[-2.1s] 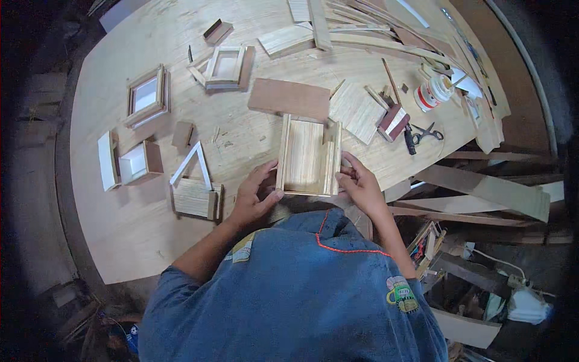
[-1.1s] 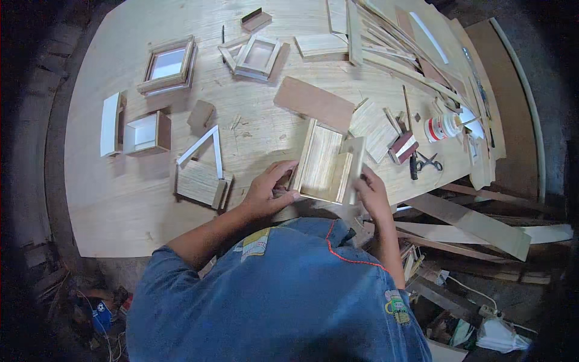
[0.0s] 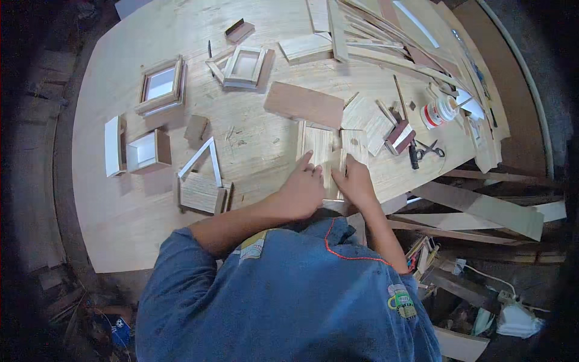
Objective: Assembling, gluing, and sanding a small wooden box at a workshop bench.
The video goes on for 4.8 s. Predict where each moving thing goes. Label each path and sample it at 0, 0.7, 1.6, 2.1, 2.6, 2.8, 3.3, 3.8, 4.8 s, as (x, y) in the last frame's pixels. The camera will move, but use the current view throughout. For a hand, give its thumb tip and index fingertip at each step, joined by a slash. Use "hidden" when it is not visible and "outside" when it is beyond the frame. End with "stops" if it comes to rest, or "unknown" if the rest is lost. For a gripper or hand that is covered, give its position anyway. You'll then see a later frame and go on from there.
partly assembled wooden box: (316, 152) (320, 173) (316, 170) (315, 171) (314, 170) (313, 170) (313, 169) (308, 168) (307, 168)
small thick wooden block: (337, 170) (346, 168) (343, 165) (343, 165) (345, 163) (346, 162) (347, 162) (365, 154) (373, 113)
left hand: (311, 198)/(314, 181) (306, 202)/(306, 159) (302, 198)/(297, 159) (300, 198)/(296, 160) (299, 196)/(292, 158) (299, 196)/(293, 158) (297, 195)/(292, 161) (296, 196)/(290, 166) (296, 196)/(291, 170)
right hand: (333, 171)/(343, 165) (340, 165)/(347, 144) (337, 171)/(341, 148) (336, 167)/(341, 149) (337, 164)/(342, 150) (339, 166)/(342, 149) (338, 163)/(341, 148) (362, 153)/(366, 140) (349, 172)/(370, 151)

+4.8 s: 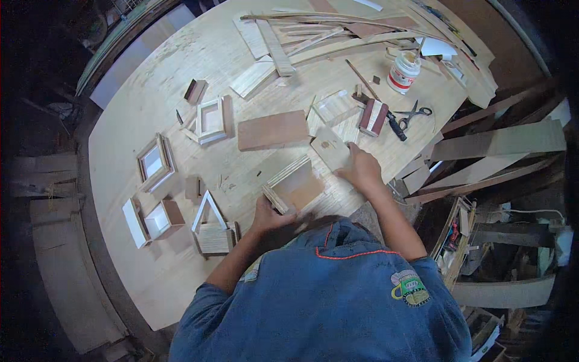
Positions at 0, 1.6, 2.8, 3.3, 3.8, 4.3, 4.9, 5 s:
wooden side panel with a knot: (331, 150) (328, 173) (326, 163) (328, 169) (325, 168) stops
left hand: (296, 213)/(285, 192) (300, 210)/(289, 185) (268, 202)/(261, 156) (302, 173)/(310, 137) (301, 171)/(312, 142) (303, 171)/(310, 149) stops
right hand: (338, 172)/(351, 143) (319, 186)/(327, 190) (325, 175)/(326, 135) (327, 176)/(322, 153) (324, 174)/(319, 158) (321, 175)/(317, 156) (319, 183)/(309, 162) (319, 185)/(310, 165)

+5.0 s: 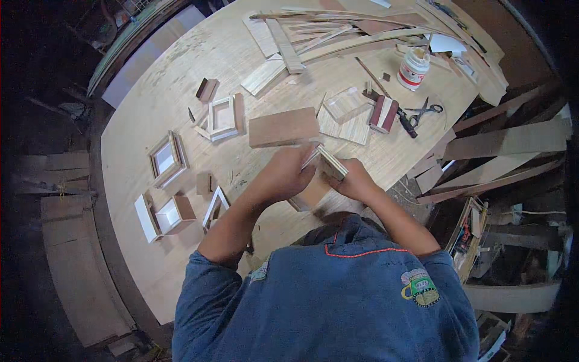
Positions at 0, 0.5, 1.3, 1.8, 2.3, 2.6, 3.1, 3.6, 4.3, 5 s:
partly assembled wooden box: (309, 190) (310, 189) (305, 180) (314, 179) (319, 182) (321, 184) (324, 183) (339, 190) (353, 190) (352, 190)
wooden side panel with a knot: (331, 164) (329, 162) (335, 162) (343, 159) (349, 158) (351, 161) (351, 161) (364, 156) (386, 161) (388, 162)
left hand: (312, 167)/(316, 147) (312, 167)/(317, 144) (268, 166)/(308, 155) (276, 165)/(314, 157) (281, 171)/(318, 161) (282, 174)/(317, 160) (286, 173)/(319, 163) (311, 221)/(311, 183) (320, 220)/(312, 192) (319, 220)/(313, 193)
right hand: (329, 181)/(320, 161) (327, 176)/(322, 162) (330, 177)/(324, 160) (324, 172)/(328, 161) (334, 177)/(334, 160) (342, 182)/(338, 166) (341, 180)/(338, 170) (347, 179)/(345, 171) (362, 186)/(362, 170) (361, 188)/(362, 174)

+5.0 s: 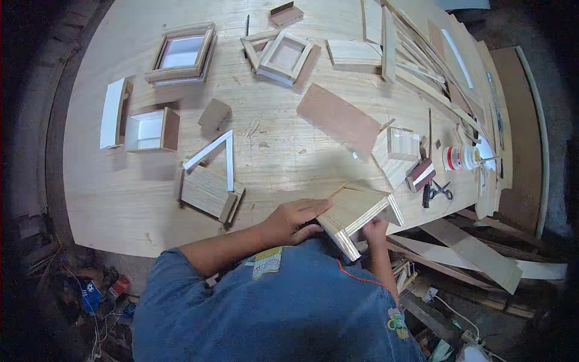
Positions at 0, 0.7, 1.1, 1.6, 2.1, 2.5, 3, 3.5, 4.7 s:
partly assembled wooden box: (351, 214) (338, 212) (347, 214) (345, 212) (325, 200) (328, 203) (325, 200) (333, 205) (339, 207)
wooden side panel with a knot: (392, 210) (370, 202) (368, 199) (358, 190) (342, 182) (344, 184) (345, 183) (346, 184) (358, 188)
left hand: (318, 231)/(329, 203) (313, 233)/(324, 198) (359, 209)/(370, 169) (363, 211)/(376, 182) (339, 197)/(350, 168) (351, 200)/(350, 172) (340, 191)/(340, 166) (361, 203)/(348, 167) (359, 203)/(358, 175)
right hand: (355, 214)/(362, 202) (348, 204)/(356, 188) (357, 204)/(367, 184) (348, 200)/(356, 185) (345, 206)/(351, 197) (352, 206)/(352, 200) (352, 204)/(354, 197) stops

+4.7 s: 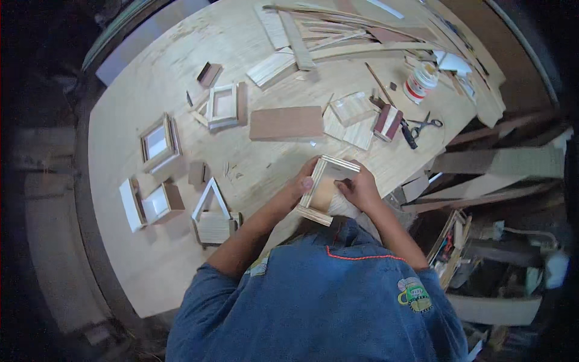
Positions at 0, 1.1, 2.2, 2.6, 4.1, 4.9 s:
wooden side panel with a knot: (339, 168) (380, 171) (333, 169) (341, 150) (392, 170) (397, 145)
left hand: (311, 178)/(320, 157) (317, 215)/(308, 176) (306, 211)/(302, 167) (298, 233)/(292, 177) (377, 221)/(373, 197) (391, 152)/(382, 143)
right hand: (340, 186)/(340, 174) (356, 189)/(355, 173) (341, 184)/(340, 171) (343, 168)/(342, 160) (396, 183)/(391, 173) (431, 60)/(431, 53)

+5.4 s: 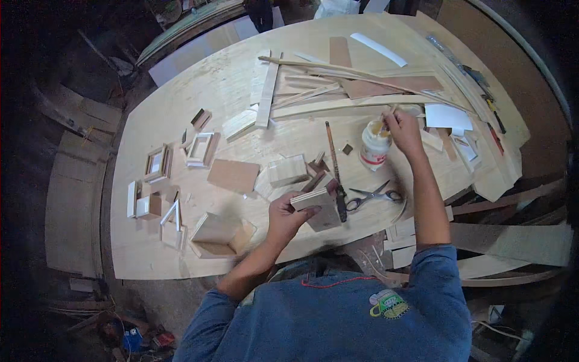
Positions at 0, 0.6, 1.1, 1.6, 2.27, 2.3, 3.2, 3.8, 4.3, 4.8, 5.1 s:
wooden side panel with a knot: (318, 208) (356, 175) (358, 175) (364, 170) (362, 171) (361, 171) (320, 184) (299, 186) stops
long glue brush: (387, 118) (394, 122) (390, 123) (384, 124) (394, 123) (396, 124) (386, 159) (372, 170) (347, 173) (276, 215) (267, 222)
left hand: (316, 209)/(312, 201) (361, 175)/(370, 158) (364, 175)/(376, 155) (372, 171)/(377, 148) (369, 174)/(377, 154) (368, 175)/(375, 154) (311, 163)/(319, 161) (294, 178)/(269, 160) (250, 273)/(246, 270) (243, 264)/(211, 244) (247, 261)/(218, 241)
right hand: (384, 114)/(388, 122) (392, 117)/(392, 125) (388, 115)/(389, 121) (383, 118)/(386, 123) (411, 108)/(408, 117) (414, 107)/(411, 115) (434, 157)/(424, 158) (415, 165)/(409, 166) (395, 164)/(388, 164) (310, 202)/(304, 202) (293, 222)/(289, 219)

